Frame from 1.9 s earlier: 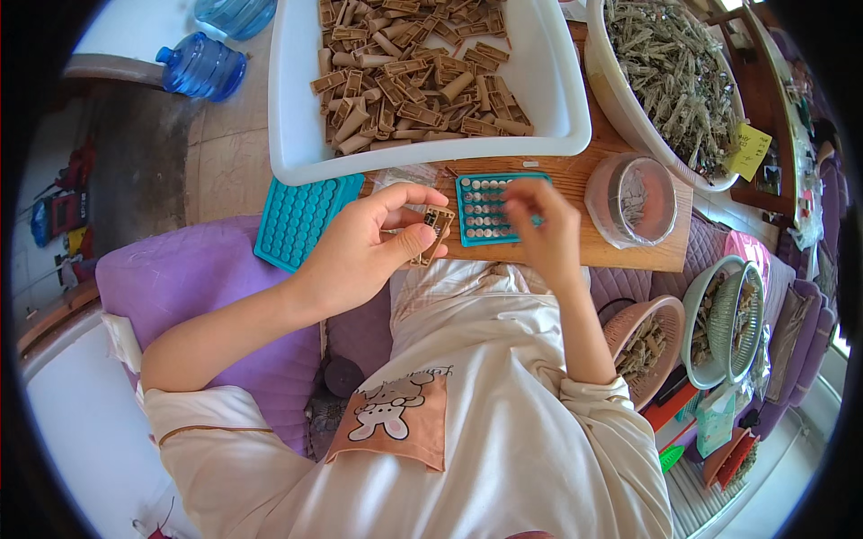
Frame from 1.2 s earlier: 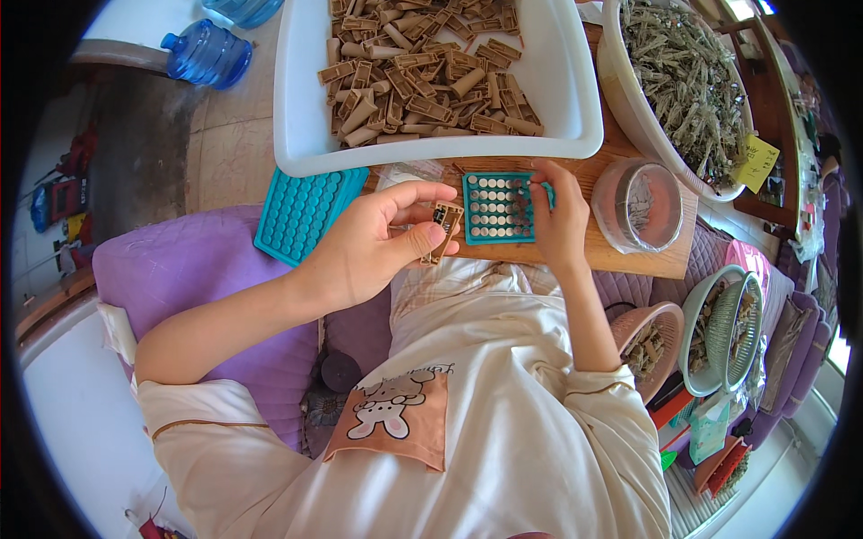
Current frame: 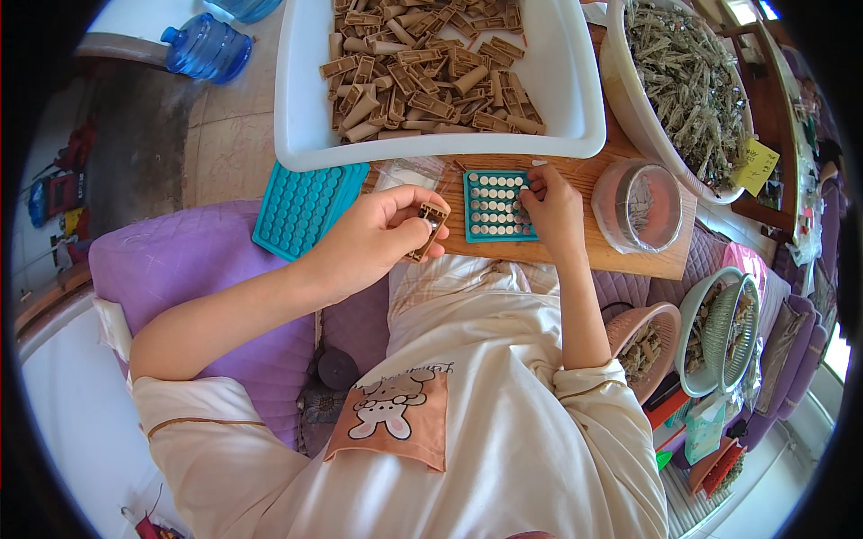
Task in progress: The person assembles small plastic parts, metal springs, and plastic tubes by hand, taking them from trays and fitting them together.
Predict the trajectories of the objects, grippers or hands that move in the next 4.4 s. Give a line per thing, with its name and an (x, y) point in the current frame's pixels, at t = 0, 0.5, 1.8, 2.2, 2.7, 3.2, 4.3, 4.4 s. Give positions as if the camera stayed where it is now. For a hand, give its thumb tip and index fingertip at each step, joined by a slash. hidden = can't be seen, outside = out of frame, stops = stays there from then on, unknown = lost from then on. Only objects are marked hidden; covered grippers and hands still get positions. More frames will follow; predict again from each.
brown plastic half-shell: (426, 229) (434, 237) (449, 242) (441, 237) (440, 236) (442, 238) (436, 258) (437, 256)
silver button battery: (523, 189) (525, 186) (458, 246) (442, 237) (441, 234) (444, 236) hidden hidden
silver button battery: hidden hidden hidden (526, 204) (525, 203) (515, 211) (444, 257) (444, 255)
left hand: (426, 224)/(446, 214) (435, 230)/(451, 220) (434, 257)/(453, 228) (433, 245)/(455, 226) (435, 241)/(455, 229) (437, 246)/(454, 232) (432, 267)/(439, 252) (431, 267)/(439, 251)
right hand: (527, 192)/(533, 176) (533, 187)/(536, 181) (454, 249)/(470, 245) (483, 239)/(489, 226) (537, 204)/(534, 194) (524, 217)/(534, 202) (459, 254)/(457, 234) (457, 255)/(454, 233)

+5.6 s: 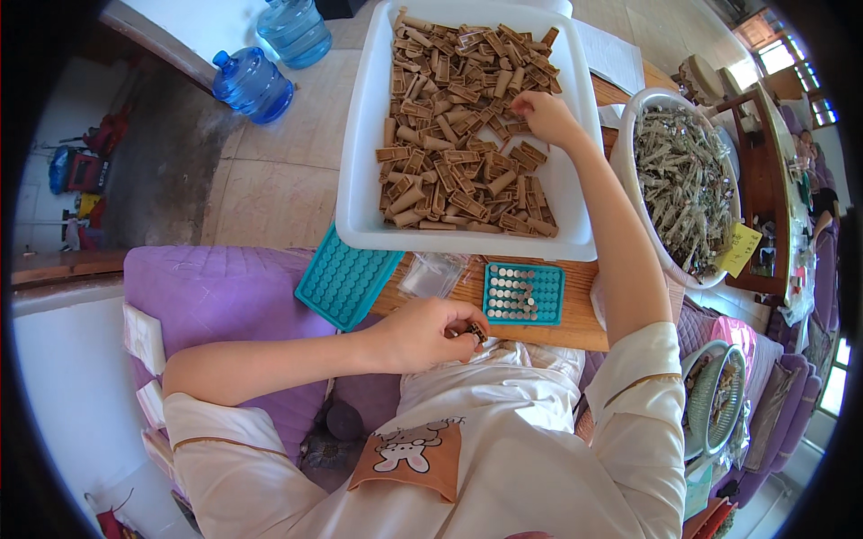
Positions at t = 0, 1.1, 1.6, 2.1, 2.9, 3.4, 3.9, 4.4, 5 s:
brown plastic half-shell: (473, 331) (472, 328) (464, 307) (483, 298) (483, 293) (477, 338) (452, 296) (476, 325) (466, 319)
brown plastic half-shell: hidden hidden (557, 167) (590, 245) (496, 299) (486, 340) (456, 299) (480, 327) (470, 321)
left hand: (474, 341)/(483, 333) (474, 340)/(482, 326) (471, 299)/(488, 288) (477, 297)/(494, 267) (492, 322)/(502, 274) (499, 366)/(501, 325) (455, 274)/(473, 277) (480, 327)/(495, 311) (476, 318)/(483, 301)
right hand: (521, 111)/(511, 106) (499, 105)/(497, 91) (568, 159)/(562, 150) (602, 263)/(606, 248) (475, 320)/(493, 298) (432, 342)/(438, 331) (612, 302)/(618, 286) (622, 292)/(620, 281) (642, 284)/(636, 273)

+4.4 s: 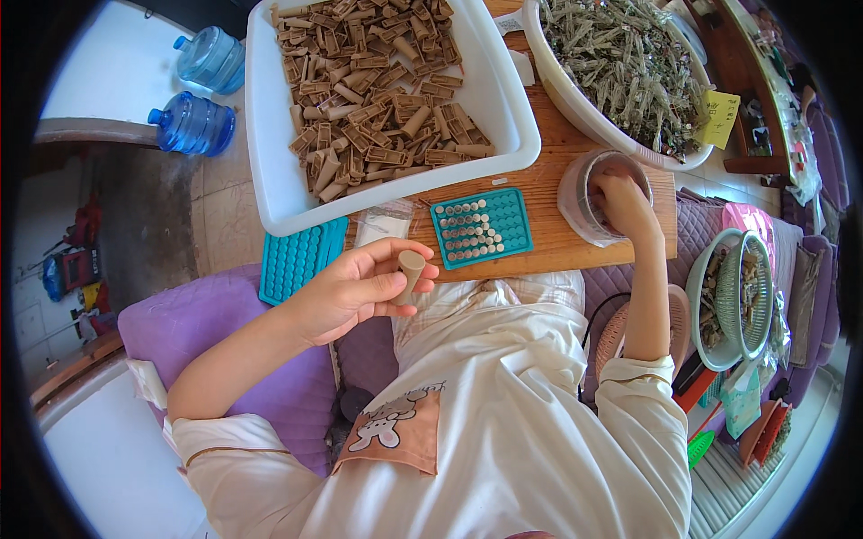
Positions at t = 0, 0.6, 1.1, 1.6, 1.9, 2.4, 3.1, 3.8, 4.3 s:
brown plastic half-shell: (407, 275) (399, 271) (405, 271) (400, 277) (402, 268) (407, 279) (418, 316) (426, 322) (541, 305)
brown plastic half-shell: (413, 276) (405, 272) (411, 272) (404, 277) (406, 268) (411, 279) (422, 317) (430, 323) (543, 306)
thin metal pin: hidden hidden (591, 191) (421, 257) (415, 250) (424, 260) (430, 301) hidden hidden
left hand: (408, 276)/(429, 254) (404, 267)/(419, 247) (404, 269)/(414, 242) (388, 253)/(420, 245) (387, 244)/(416, 245) (403, 258)/(427, 247) (419, 301)/(436, 291) (431, 308)/(444, 312) (430, 265)/(438, 253)
right hand: (602, 198)/(597, 187) (618, 183)/(608, 173) (597, 186)/(592, 180) (429, 256)/(435, 252) (426, 253)/(431, 249) (434, 258)/(437, 258) (437, 299)/(442, 294) (448, 311)/(451, 301) (569, 319)/(568, 299)

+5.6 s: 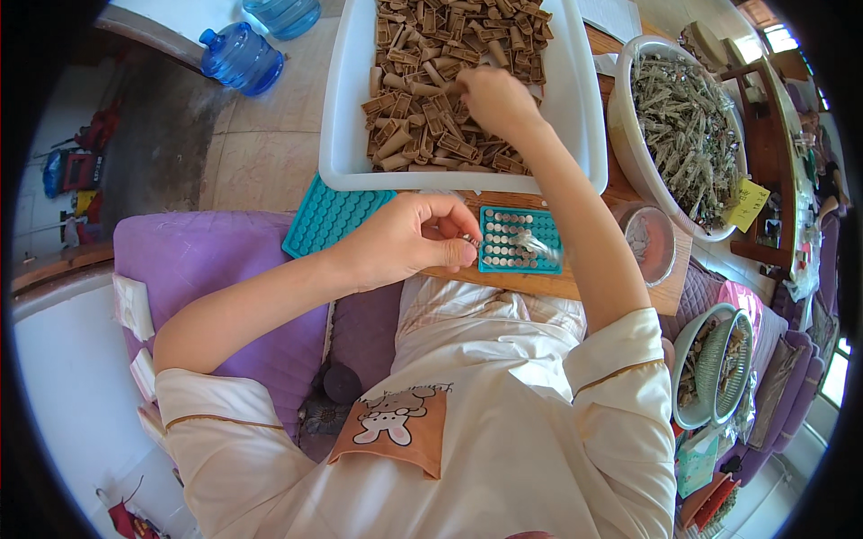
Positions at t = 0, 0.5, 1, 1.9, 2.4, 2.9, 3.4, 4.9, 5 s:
brown plastic half-shell: hidden (464, 194) (479, 221) (470, 233) (450, 210) (444, 209) (449, 211) (466, 268) (467, 270)
clear plastic insert with metal spring: (472, 243) (472, 246) (468, 236) (469, 246) (455, 216) (446, 212) (449, 210) (467, 265) (468, 266)
left hand: (472, 261)/(472, 249) (472, 268)/(469, 240) (459, 238)/(461, 206) (475, 255)/(486, 203) (461, 228)/(468, 194) (432, 187)/(461, 183) (434, 180)/(459, 179) (465, 274)/(477, 245) (467, 276)/(479, 247)
right hand: (468, 97)/(463, 87) (485, 210)/(465, 180) (476, 237)/(469, 215) (460, 252)/(458, 233) (470, 242)/(488, 205) (456, 252)/(462, 203) (460, 245)/(477, 189) (534, 247)/(536, 234) (534, 249)/(537, 232)

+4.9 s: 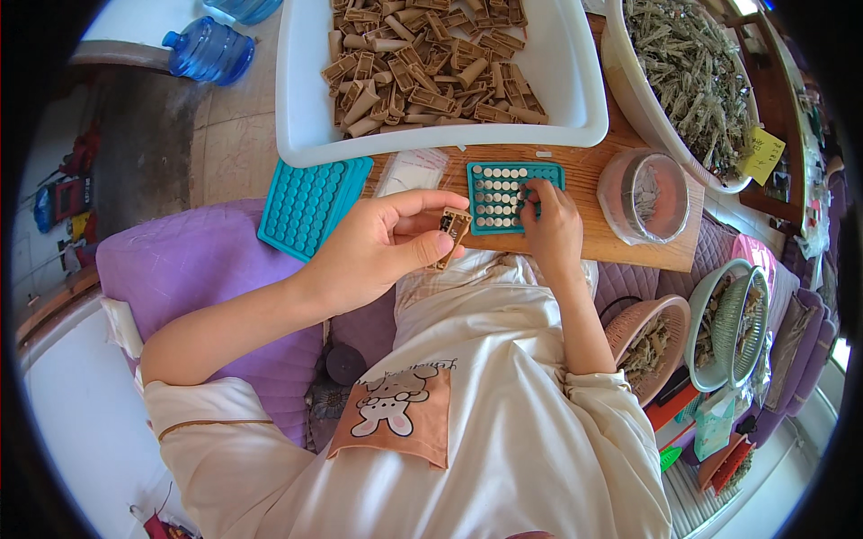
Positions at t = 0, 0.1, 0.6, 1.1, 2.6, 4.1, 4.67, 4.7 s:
brown plastic half-shell: (449, 236) (450, 238) (438, 253) (443, 240) (451, 248) (452, 252) (457, 292) (460, 285)
clear plastic insert with metal spring: (450, 232) (452, 234) (440, 245) hidden hidden hidden hidden hidden
silver button battery: (525, 194) (522, 196) (448, 247) (442, 246) hidden hidden hidden hidden
silver button battery: hidden hidden (536, 210) (537, 210) (452, 256) hidden hidden hidden
left hand: (448, 243)/(462, 208) (449, 246)/(463, 209) (443, 255)/(460, 232) (432, 252)/(458, 229) (437, 262)/(456, 233) (444, 262)/(456, 234) (442, 297)/(461, 281) (446, 295)/(468, 280)
right hand: (533, 203)/(533, 189) (532, 205)/(534, 186) (463, 257)/(468, 245) (546, 214)/(545, 201) (470, 267)/(471, 260) (464, 262)/(480, 255) (464, 271)/(456, 228) (468, 270)/(454, 227)

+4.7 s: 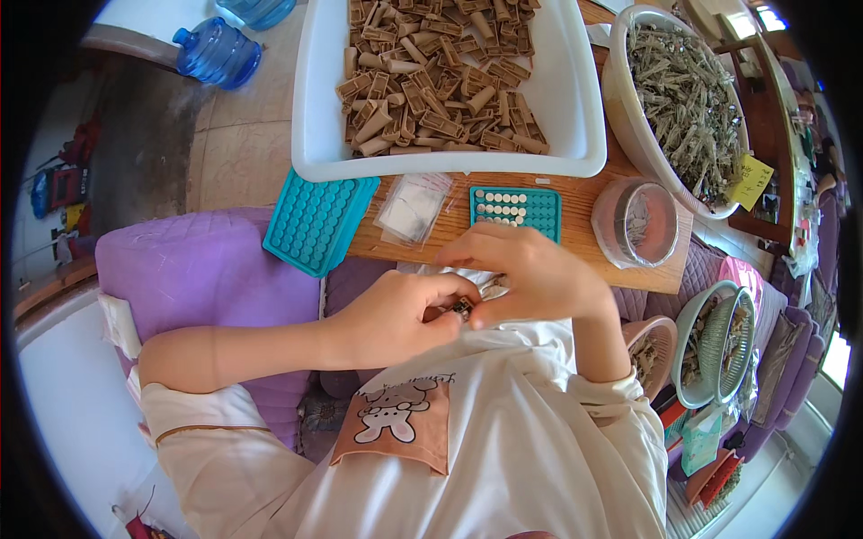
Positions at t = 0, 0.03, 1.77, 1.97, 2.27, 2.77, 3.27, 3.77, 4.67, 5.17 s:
brown plastic half-shell: (461, 309) (465, 303) (460, 272) (460, 271) (461, 271) (458, 269) (456, 267) (457, 266) (456, 266) (445, 221)
brown plastic half-shell: hidden hidden hidden hidden hidden hidden hidden hidden (475, 77) (541, 130)
left hand: (447, 313)/(466, 299) (453, 311)/(473, 298) (453, 287)/(469, 271) (452, 286)/(468, 270) (452, 285)/(469, 267) (455, 283)/(467, 268) (454, 282)/(467, 265) (447, 279)/(465, 261) (445, 279)/(463, 261) (435, 205)/(460, 193)
right hand: (470, 290)/(465, 249) (474, 289)/(464, 248) (523, 49)/(510, 35) (507, 44)/(497, 19) (471, 62)/(463, 40) (461, 34)/(442, 29) (462, 56)/(449, 45) (478, 75)/(446, 79) (491, 72)/(495, 61) (565, 134)/(565, 120)

